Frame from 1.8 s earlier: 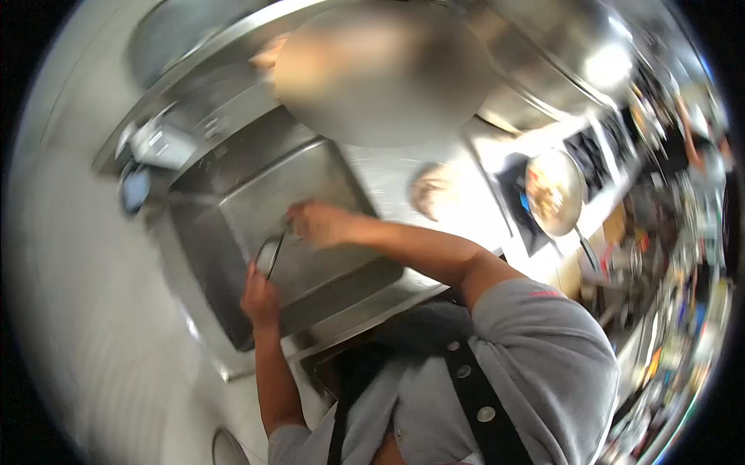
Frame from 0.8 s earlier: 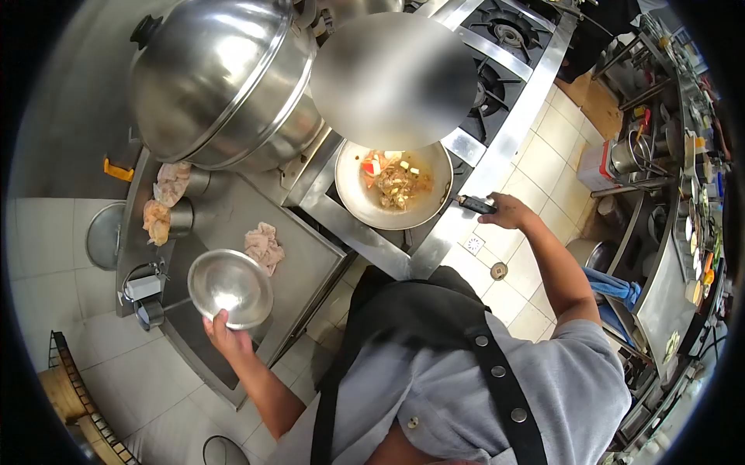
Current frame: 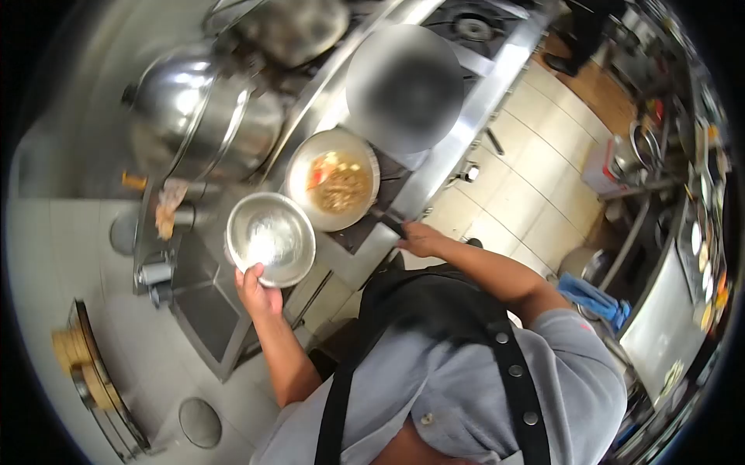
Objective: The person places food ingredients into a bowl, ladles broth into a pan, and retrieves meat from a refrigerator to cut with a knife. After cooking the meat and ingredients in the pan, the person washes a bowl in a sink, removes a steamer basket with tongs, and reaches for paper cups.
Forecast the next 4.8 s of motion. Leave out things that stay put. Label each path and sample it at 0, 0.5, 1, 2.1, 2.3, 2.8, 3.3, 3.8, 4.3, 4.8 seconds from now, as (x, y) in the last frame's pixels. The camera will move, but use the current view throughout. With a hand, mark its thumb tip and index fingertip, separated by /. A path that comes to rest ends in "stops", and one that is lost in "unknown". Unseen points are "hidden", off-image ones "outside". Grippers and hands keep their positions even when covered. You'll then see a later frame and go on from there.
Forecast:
small steel bowl: (270, 239) (513, 208) (662, 361) outside stops
blue towel: (591, 299) (591, 299) hidden hidden (588, 318) (591, 332) (584, 279) hidden hidden hidden
left hand: (257, 267)/(246, 248) (460, 215)/(454, 193) (631, 296)/(629, 289) (603, 336)/(601, 328) (603, 326)/(599, 320) (603, 337)/(603, 333) (563, 235)/(560, 231) (514, 171)/(510, 168) (533, 115)/(527, 117) (529, 118)/(526, 119)
right hand: (398, 245)/(406, 239) (528, 227)/(507, 231) (638, 369)/(640, 361) outside (595, 450)/(597, 446) (592, 354)/(594, 342) (601, 264)/(589, 268) (621, 96)/(618, 102) outside (628, 22)/(625, 25)

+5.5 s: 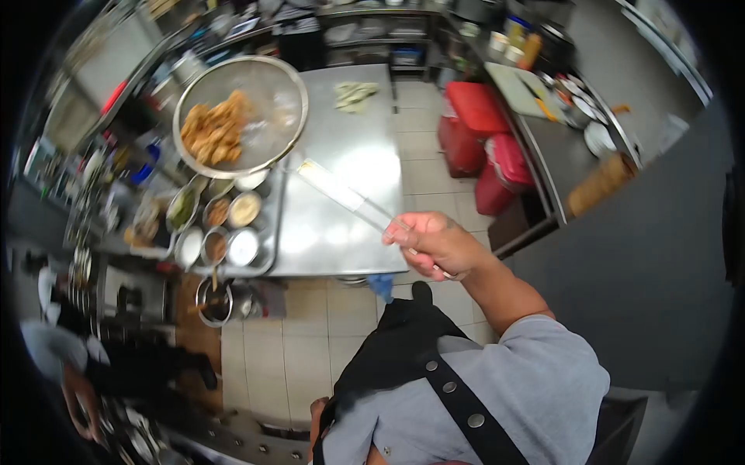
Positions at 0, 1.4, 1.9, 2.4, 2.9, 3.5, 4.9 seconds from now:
long-handled mesh strainer: (241, 116) (544, 45) (550, 60) (546, 67) (537, 54) (398, 9) outside
fried meat pieces: (214, 129) (535, 28) (538, 36) (533, 56) (529, 67) hidden hidden
left hand: (328, 398)/(328, 401) (546, 103)/(539, 95) (549, 105)/(543, 97) (491, 113)/(490, 112) (434, 147)/(430, 149) (388, 276)/(381, 276) outside
right hand: (399, 235)/(392, 247) (558, 74)/(554, 78) (556, 78)/(555, 84) (557, 100)/(557, 103) (552, 102)/(552, 105) (477, 102)/(471, 103) outside

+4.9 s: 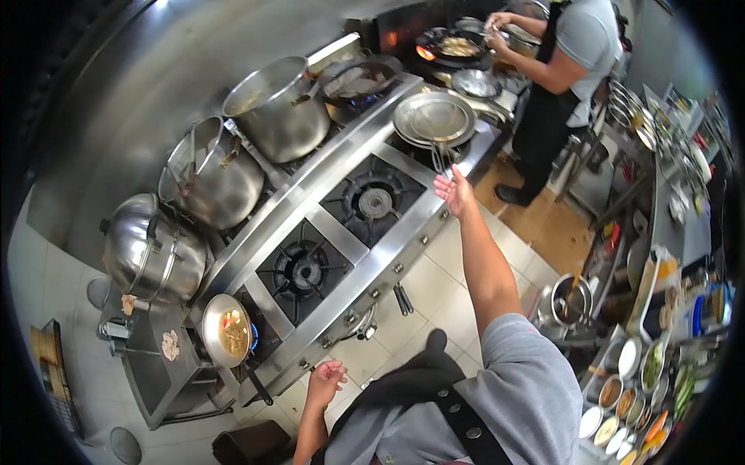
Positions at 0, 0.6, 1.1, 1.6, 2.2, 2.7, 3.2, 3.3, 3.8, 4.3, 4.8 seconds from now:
metal tongs: hidden hidden hidden hidden (560, 353) (382, 346) (221, 330) (198, 321) (122, 260) (115, 261) (116, 265)
domed steel steamer lid: (134, 242) (134, 242) (134, 242) (134, 242) (134, 242) (136, 239) (138, 236) (141, 233) (112, 235) (104, 246) (101, 249)
left hand: (341, 369)/(340, 364) (359, 435)/(362, 424) (403, 436)/(405, 428) (388, 424)/(383, 421) (324, 421)/(323, 418) (123, 332)/(124, 330) (101, 225)/(99, 227) (103, 221)/(101, 221) (73, 241)/(78, 244) (68, 258)/(74, 264) (67, 262)/(73, 268)
right hand: (455, 169)/(443, 174) (447, 460)/(454, 455) (479, 412)/(484, 410) (569, 340)/(568, 339) (530, 356)/(523, 356) (385, 356)/(380, 359) (223, 354)/(232, 348) (200, 351)/(213, 343) (120, 276)/(120, 261) (113, 251)/(114, 241) (113, 253)/(114, 248)

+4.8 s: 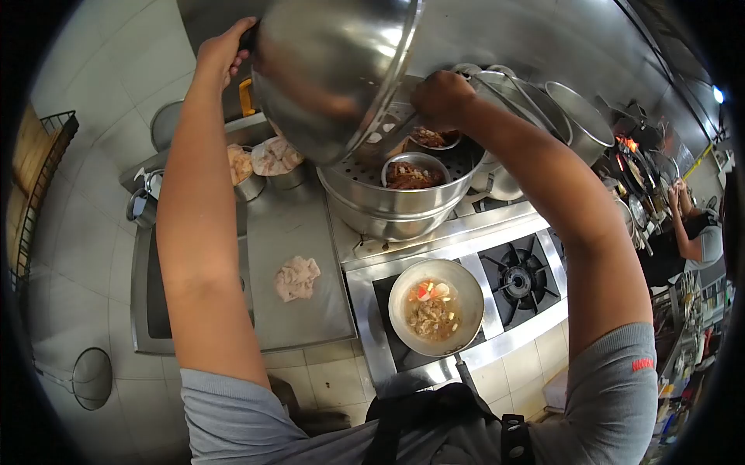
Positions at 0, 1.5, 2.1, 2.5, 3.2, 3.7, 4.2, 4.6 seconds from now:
metal tongs: (402, 130) hidden hidden (596, 431) hidden hidden hidden hidden
domed steel steamer lid: (335, 72) (494, 179) stops
bamboo basket of dumplings: (382, 134) outside outside stops
left hand: (254, 18)/(246, 43) (632, 200)/(622, 175) (568, 404)/(564, 402) (560, 396)/(557, 395) (566, 411)/(564, 409) outside outside unknown

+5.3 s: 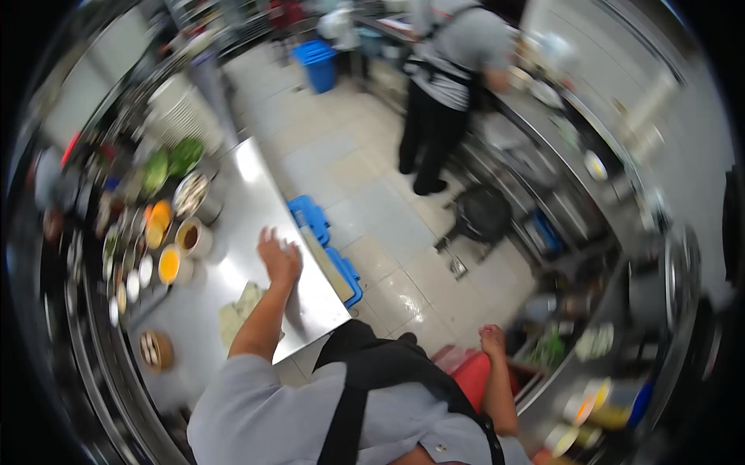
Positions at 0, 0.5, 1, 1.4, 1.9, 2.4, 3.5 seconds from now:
white paper cup: hidden hidden hidden (148, 1) (129, 18) (128, 13) (128, 3)
left hand: (290, 244)/(273, 231) (291, 237)/(270, 225) (263, 232)/(243, 234) (249, 236)/(234, 248) (249, 173)/(238, 181) (268, 162)/(264, 169) (287, 166)/(295, 176)
right hand: (479, 330)/(482, 327) (396, 196)/(399, 193) (303, 135)/(303, 133) (202, 35)/(198, 30) (127, 17)/(124, 13) (127, 8)/(123, 10) outside

